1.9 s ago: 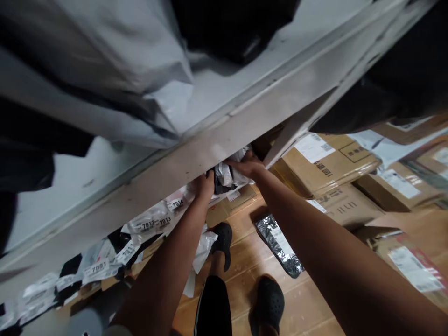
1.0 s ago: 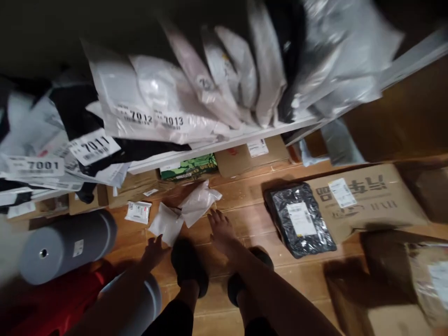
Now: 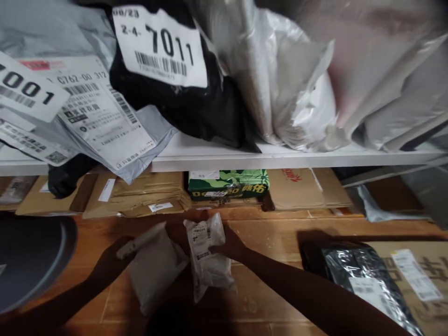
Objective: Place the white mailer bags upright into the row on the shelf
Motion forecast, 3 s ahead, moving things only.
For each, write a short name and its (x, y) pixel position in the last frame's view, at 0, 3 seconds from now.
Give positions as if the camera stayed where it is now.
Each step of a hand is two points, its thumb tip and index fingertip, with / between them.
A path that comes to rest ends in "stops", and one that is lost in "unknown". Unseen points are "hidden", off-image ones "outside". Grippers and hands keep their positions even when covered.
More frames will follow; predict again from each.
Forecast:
puffy white mailer bag: (208, 256) (38, 175)
black mailer bag labeled 7011: (183, 82) (197, 110)

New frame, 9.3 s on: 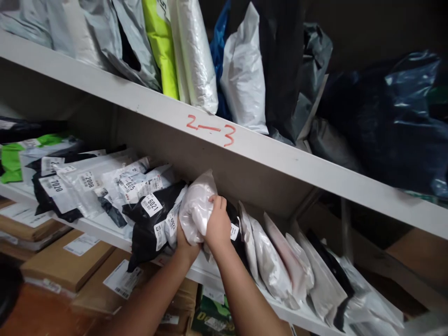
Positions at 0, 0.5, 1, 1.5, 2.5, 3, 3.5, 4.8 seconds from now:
puffy white mailer bag: (197, 207) (207, 209) (202, 212) (195, 213) (195, 212) (198, 212) (198, 224) (201, 213)
black mailer bag labeled 7011: (236, 233) (236, 233) (236, 233) (236, 233) (231, 226) (235, 230) (238, 231) (241, 241)
right hand: (203, 216)/(206, 201) (213, 218)/(223, 204) (208, 219)/(208, 201) (194, 231)/(203, 198) (206, 227)/(214, 220) (219, 224)/(215, 215) (223, 226)/(220, 218) outside

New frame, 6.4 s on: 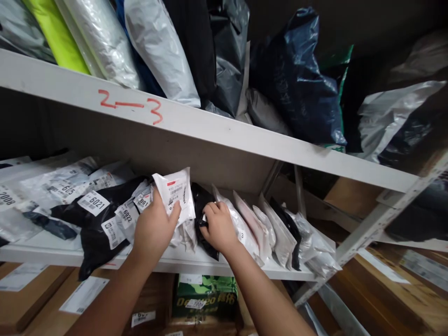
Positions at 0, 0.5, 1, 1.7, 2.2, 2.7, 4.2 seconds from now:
white mailer bag labeled 7003: (175, 198) (193, 204) (196, 200) (182, 221) (182, 224) hidden hidden
black mailer bag labeled 7011: (204, 219) (209, 221) (208, 208) (207, 203) (211, 208) (231, 235) hidden
crumpled gray-white mailer bag: (316, 247) (316, 247) (316, 247) (316, 247) (316, 247) (314, 243) (281, 240)
left hand: (176, 202)/(163, 191) (191, 203)/(183, 187) (200, 203)/(205, 183) (194, 209)/(194, 198) (194, 207)/(198, 207) (253, 192)/(241, 184) (318, 239)/(310, 239)
right hand: (203, 223)/(202, 216) (198, 227)/(205, 215) (207, 221)/(204, 213) (209, 223)/(206, 216) (208, 218)/(207, 210) (360, 254)/(367, 250) (304, 261)/(319, 249)

